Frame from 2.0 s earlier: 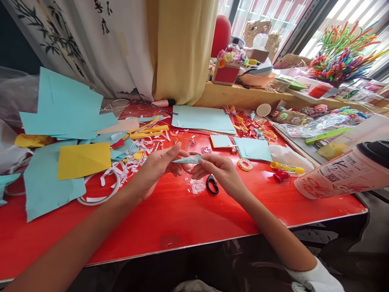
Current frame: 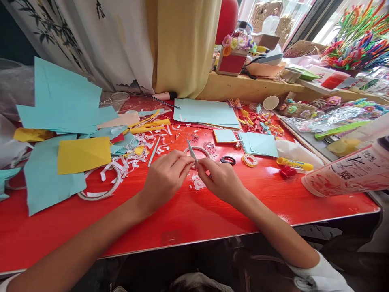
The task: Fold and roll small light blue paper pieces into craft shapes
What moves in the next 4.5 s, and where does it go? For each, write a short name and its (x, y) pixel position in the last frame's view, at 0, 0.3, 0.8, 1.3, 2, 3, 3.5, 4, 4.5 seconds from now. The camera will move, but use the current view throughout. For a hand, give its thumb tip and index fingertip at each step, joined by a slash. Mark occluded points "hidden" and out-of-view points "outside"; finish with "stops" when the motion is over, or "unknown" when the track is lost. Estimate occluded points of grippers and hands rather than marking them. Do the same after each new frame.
light blue paper folded into a narrow point: (193, 154) (195, 154) (194, 155) (193, 150) (209, 149) (225, 188) (226, 198) (226, 189) (283, 185)
left hand: (191, 166)/(194, 162) (190, 169)/(194, 162) (190, 169)/(194, 164) (189, 166)/(193, 162) (120, 131)/(121, 130) (192, 169)/(204, 156) (194, 173)/(197, 167) (193, 170)/(194, 164) (180, 136)/(183, 129)
right hand: (200, 166)/(197, 169) (200, 169)/(199, 172) (201, 170)/(197, 172) (199, 168)/(196, 171) (205, 153)/(198, 157) (206, 163)/(201, 169) (209, 167)/(202, 173) (209, 171)/(200, 170) (255, 172)/(241, 162)

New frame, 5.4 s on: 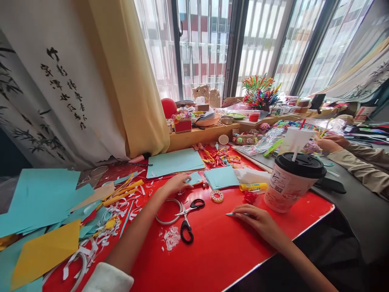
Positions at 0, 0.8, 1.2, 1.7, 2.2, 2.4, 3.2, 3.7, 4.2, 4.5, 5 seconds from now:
small light blue paper square: (194, 178) (194, 178) (194, 178) (194, 178) (194, 178) (194, 178) (194, 178) (194, 177) (188, 171) (198, 170) (151, 193)
left hand: (193, 186)/(193, 180) (198, 177)/(194, 180) (202, 174)/(195, 176) (207, 182)/(207, 182) stops
right hand: (238, 213)/(232, 213) (233, 220)/(229, 201) (233, 219)/(229, 201) (234, 220)/(229, 202) (235, 217)/(231, 199) (235, 216)/(232, 198) (234, 217)/(229, 201) (237, 213)/(230, 200) (235, 212)/(228, 198) (237, 206)/(227, 201) (159, 194)/(156, 195)

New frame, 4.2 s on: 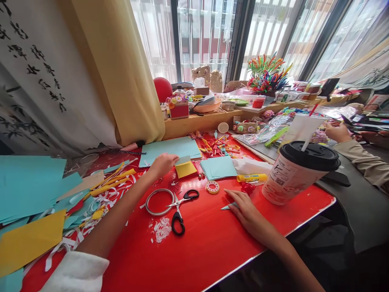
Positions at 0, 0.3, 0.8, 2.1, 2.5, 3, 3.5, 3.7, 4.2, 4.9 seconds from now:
small light blue paper square: (182, 161) (187, 161) (98, 194) (56, 236) (55, 238) (44, 243) (36, 244) (36, 244) (38, 243) (50, 232)
left hand: (178, 159)/(181, 160) (177, 168)/(187, 162) (127, 187)/(133, 181) (127, 206)/(131, 192) (129, 205)/(133, 196) (128, 206)/(131, 204) (127, 205)/(129, 203) (127, 203)/(129, 199) (126, 204)/(128, 212) (129, 204)/(129, 214)
right hand: (231, 205)/(224, 191) (233, 200)/(222, 194) (146, 186)/(144, 187) (126, 218)/(132, 222) (127, 216)/(132, 223) (126, 218)/(128, 222) (122, 222)/(127, 226) (123, 221)/(129, 224) (125, 218)/(127, 224) (130, 211)/(138, 217)

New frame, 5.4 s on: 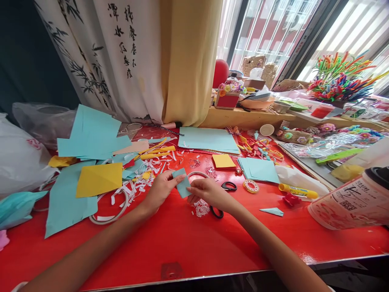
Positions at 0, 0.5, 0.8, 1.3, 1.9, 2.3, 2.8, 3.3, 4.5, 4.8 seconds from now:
small light blue paper square: (182, 182) (190, 187) (189, 188) (189, 188) (191, 188) (190, 188) (195, 198) (199, 202) (188, 200) (190, 199)
left hand: (186, 176)/(183, 182) (189, 180)/(186, 183) (186, 177)/(183, 185) (185, 176)/(184, 186) (187, 177)/(185, 186) (188, 178)/(186, 186) (194, 187)/(192, 193) (201, 193)/(196, 201) (192, 185)/(189, 195) (195, 188)/(190, 198)
right hand: (186, 187)/(190, 195) (194, 176)/(192, 180) (194, 175)/(192, 178) (192, 178)/(191, 183) (193, 177)/(194, 184) (193, 176)/(192, 183) (188, 180)/(188, 182) (201, 177)/(202, 180) (190, 183)/(193, 190) (192, 178)/(197, 187)

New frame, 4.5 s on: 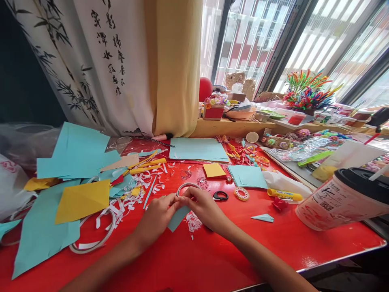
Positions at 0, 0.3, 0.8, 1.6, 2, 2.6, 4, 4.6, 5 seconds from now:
small light blue paper square: (179, 216) (181, 215) (206, 181) (184, 197) (183, 196) (185, 202) (185, 209) stops
left hand: (183, 199)/(180, 209) (186, 202)/(181, 213) (187, 206)/(187, 214) (187, 204)/(185, 188) (179, 196)/(181, 196) (179, 196)/(183, 187) (183, 198)/(184, 193) (183, 198)/(184, 205) (183, 200)/(185, 203)
right hand: (180, 197)/(183, 205) (182, 191)/(188, 201) (210, 168)/(209, 176) (186, 191)/(188, 192) (190, 186)/(196, 193) (190, 188)/(187, 191) (185, 191)/(184, 195) (185, 192)/(185, 197) (183, 194)/(184, 200)

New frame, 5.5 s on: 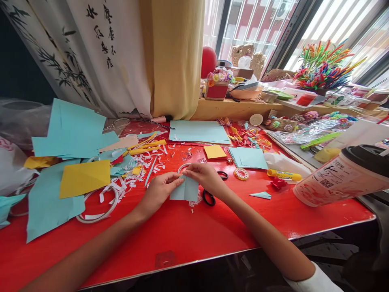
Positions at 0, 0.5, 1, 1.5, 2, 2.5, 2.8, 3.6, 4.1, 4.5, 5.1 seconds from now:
small light blue paper square: (185, 187) (181, 181) (181, 184) (182, 182) (181, 184) (182, 187) (181, 188) (180, 191) (181, 190) (181, 190) (178, 196)
right hand: (183, 171)/(185, 177) (192, 159)/(184, 171) (184, 175)/(179, 177) (188, 162)/(183, 176) (185, 170)/(182, 176) (182, 178)/(186, 186) (182, 178)/(189, 186) (180, 183)/(188, 188) (182, 184)/(186, 189) (181, 185)/(188, 188) (176, 191)/(195, 186)

